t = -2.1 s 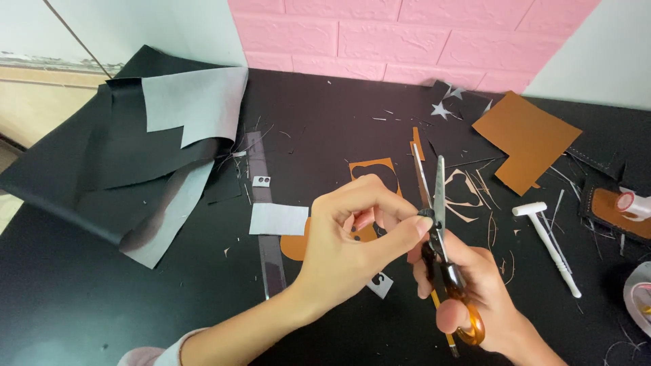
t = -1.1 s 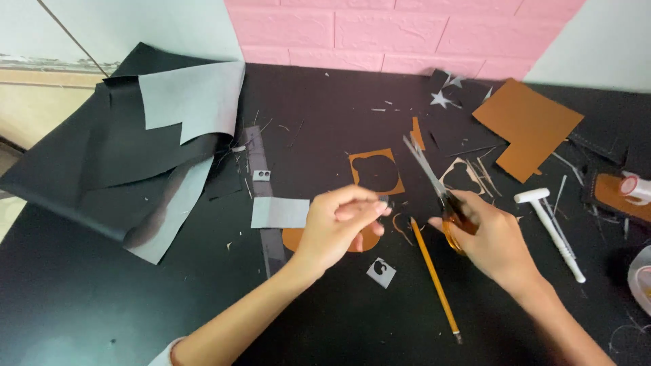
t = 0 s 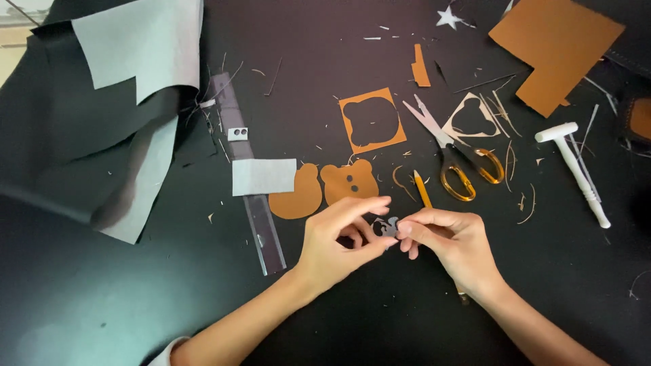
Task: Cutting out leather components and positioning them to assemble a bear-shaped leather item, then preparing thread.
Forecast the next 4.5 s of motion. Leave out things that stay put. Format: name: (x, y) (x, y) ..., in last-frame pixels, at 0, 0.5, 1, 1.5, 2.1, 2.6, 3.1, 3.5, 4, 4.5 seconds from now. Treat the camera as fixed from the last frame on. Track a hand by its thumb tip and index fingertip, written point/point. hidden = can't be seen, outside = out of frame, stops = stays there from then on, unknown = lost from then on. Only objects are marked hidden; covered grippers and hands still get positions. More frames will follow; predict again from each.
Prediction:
yellow pencil: (427, 203) (427, 203) (427, 203) (452, 236) (470, 212) (487, 222) stops
brown leather bear head cutout: (349, 183) (349, 183) (349, 183) (349, 183) (349, 183) (349, 183) (349, 183) (349, 183) (349, 183) (358, 209)
small gray square scrap with cut-out: (384, 230) (384, 230) (384, 230) (384, 230) (384, 230) (384, 230) (384, 230) (378, 241) (281, 237) (281, 237)
small black leather snout piece: (391, 226) (386, 229) (391, 227) (393, 221) (408, 216) hidden hidden hidden hidden hidden
small round black leather eye: (354, 188) (354, 188) (354, 188) (354, 188) (354, 188) (354, 188) (354, 188) (354, 188) (354, 188) (361, 209)
small round black leather eye: (349, 178) (349, 178) (349, 178) (349, 178) (349, 178) (349, 178) (349, 178) (349, 178) (349, 178) (354, 198)
left hand: (396, 239)/(385, 233) (391, 237)/(389, 220) (392, 241)/(390, 226) (388, 229)/(385, 227) (374, 233)/(374, 236) (369, 232)/(369, 244) (354, 228)/(354, 233) (375, 258)/(367, 253) (263, 229)/(256, 219) (362, 259)/(359, 224)
right hand: (405, 225)/(397, 233) (411, 217)/(391, 235) (406, 228)/(396, 240) (445, 239)/(446, 216) (452, 246)/(453, 226) (437, 254)/(433, 243) (426, 252)/(422, 246) (413, 258)/(409, 250) (410, 258)/(402, 235) (416, 242)/(412, 222)

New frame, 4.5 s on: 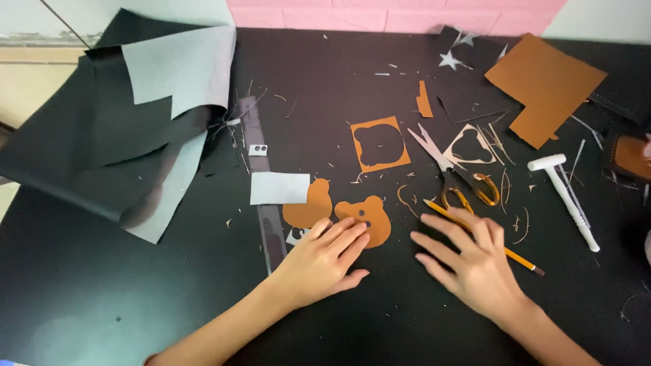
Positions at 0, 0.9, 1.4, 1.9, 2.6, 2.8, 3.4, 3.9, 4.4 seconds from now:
brown leather bear head cutout: (365, 222) (379, 251) stops
small round black leather eye: (367, 224) (384, 253) (385, 242) stops
small round black leather eye: (361, 212) (366, 237) (369, 251) (370, 246) stops
left hand: (366, 270)/(365, 236) (368, 260)/(369, 251) (366, 260)/(370, 253) (366, 262)/(373, 242) (366, 264)/(370, 243) (368, 260)/(371, 238) (369, 243)/(368, 240) (359, 255)/(359, 251) (358, 257)/(361, 247)
right hand: (418, 255)/(414, 236) (393, 282)/(388, 260) (395, 250)/(393, 236) (391, 244)/(382, 234) (392, 243)/(384, 240) (391, 247)/(385, 237) (392, 242)/(384, 238) (399, 249)/(394, 247) (397, 256)/(386, 244)

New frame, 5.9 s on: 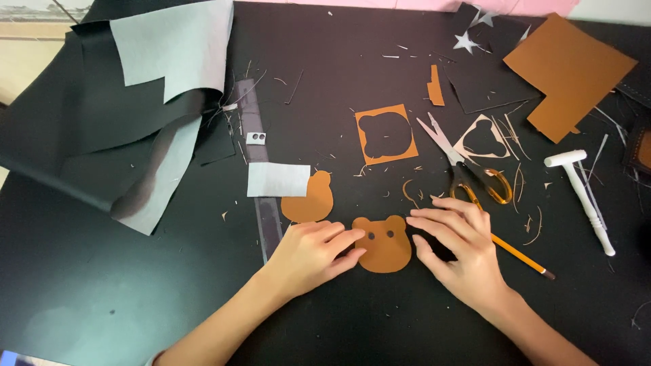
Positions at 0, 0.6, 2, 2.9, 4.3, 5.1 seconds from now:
orange-handled scissors: (460, 165) (460, 165) (460, 165) (460, 165) (460, 165) (506, 160)
small round black leather eye: (391, 234) (390, 235) (390, 220) (419, 235) (409, 226) (422, 202)
left hand: (360, 245)/(357, 238) (363, 252)/(353, 254) (356, 245)/(361, 249) (414, 238)/(417, 236) (403, 226)/(403, 235) (414, 206)/(415, 209)
right hand: (417, 235)/(410, 221) (400, 248)/(391, 239) (402, 225)/(396, 224) (419, 228)/(406, 241) (434, 206)/(423, 197) (496, 218)/(483, 175)

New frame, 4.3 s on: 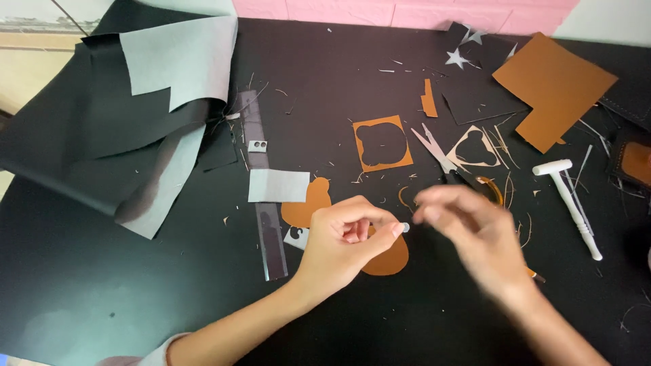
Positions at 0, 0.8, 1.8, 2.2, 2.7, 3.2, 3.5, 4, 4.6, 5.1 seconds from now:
orange-handled scissors: (453, 172) (494, 167) (434, 256) (434, 256) (438, 258) (439, 262) (439, 263) stops
small round black leather eye: (404, 228) (415, 203) (424, 219) (426, 220) (428, 222) (429, 225) (428, 226) (427, 223) (424, 230) (426, 232)
left hand: (398, 227)/(398, 236) (408, 206)/(408, 210) (419, 222)/(415, 232) (423, 222)/(419, 238) (423, 224)/(415, 236) (420, 227)/(412, 235) (421, 227)/(412, 236) (418, 226)/(410, 232) (419, 231)/(415, 233) (420, 234)/(415, 236)
right hand: (427, 210)/(417, 202) (485, 220)/(473, 181) (439, 329)/(403, 261) (437, 326)/(402, 240) (439, 328)/(408, 251) (440, 329)/(413, 281) (434, 326)/(416, 284) (443, 331)/(421, 288) (449, 339)/(416, 281) (451, 340)/(414, 270)

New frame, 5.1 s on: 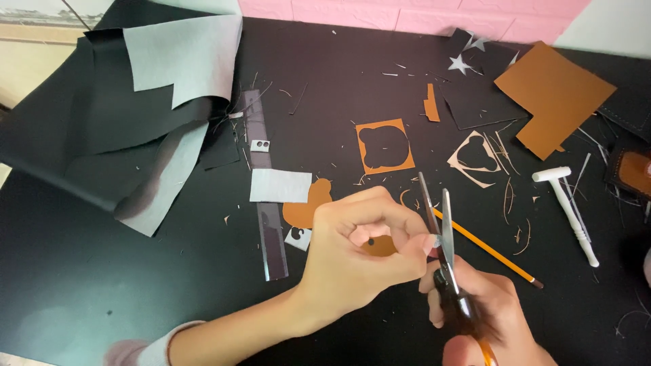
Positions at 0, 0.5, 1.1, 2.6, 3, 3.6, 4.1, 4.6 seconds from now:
orange-handled scissors: (449, 277) (449, 278) (483, 194) (473, 191) stops
small round black leather eye: (435, 241) (435, 243) (423, 207) (388, 244) (389, 242) (388, 244) (400, 262) (413, 247)
left hand: (429, 243)/(424, 245) (430, 243)/(424, 246) (417, 205)/(416, 213) (364, 268)/(357, 260) (362, 264)/(357, 261) (361, 265)/(359, 252) (397, 258)/(404, 268) (411, 249)/(410, 249)
right hand: (460, 352)/(419, 278) (457, 354)/(430, 306) (461, 228)/(484, 206) (389, 282)/(388, 252) (396, 266)/(392, 236) (394, 250)/(387, 240) (405, 262)/(400, 261) (439, 235)/(451, 214)

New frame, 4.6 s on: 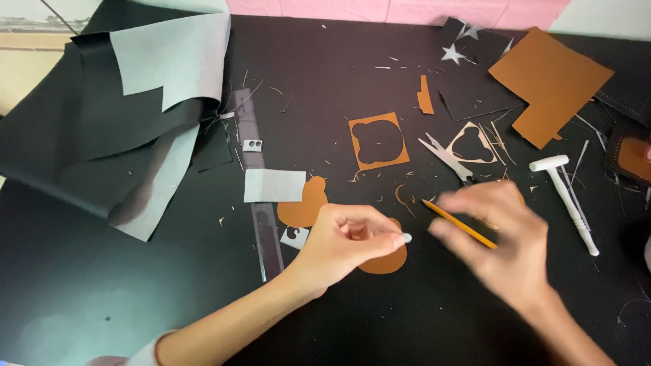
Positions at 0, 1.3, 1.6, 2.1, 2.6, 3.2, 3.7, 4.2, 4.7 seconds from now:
orange-handled scissors: (468, 178) (472, 188) (424, 230) (415, 245) stops
small round black leather eye: (406, 238) (398, 200) (389, 197) stops
left hand: (404, 240)/(403, 240) (394, 206)/(394, 199) (386, 202)/(380, 210) (389, 206)/(386, 210) (388, 204)/(384, 210) (392, 206)/(388, 210) (391, 206)/(387, 210) stops
right hand: (432, 225)/(443, 204) (489, 213)/(477, 197) (416, 297)/(404, 244) (424, 297)/(399, 261) (410, 293)/(404, 256) (405, 290)/(400, 257) (404, 292)/(402, 256) (402, 293)/(402, 258) (414, 299)/(404, 260)

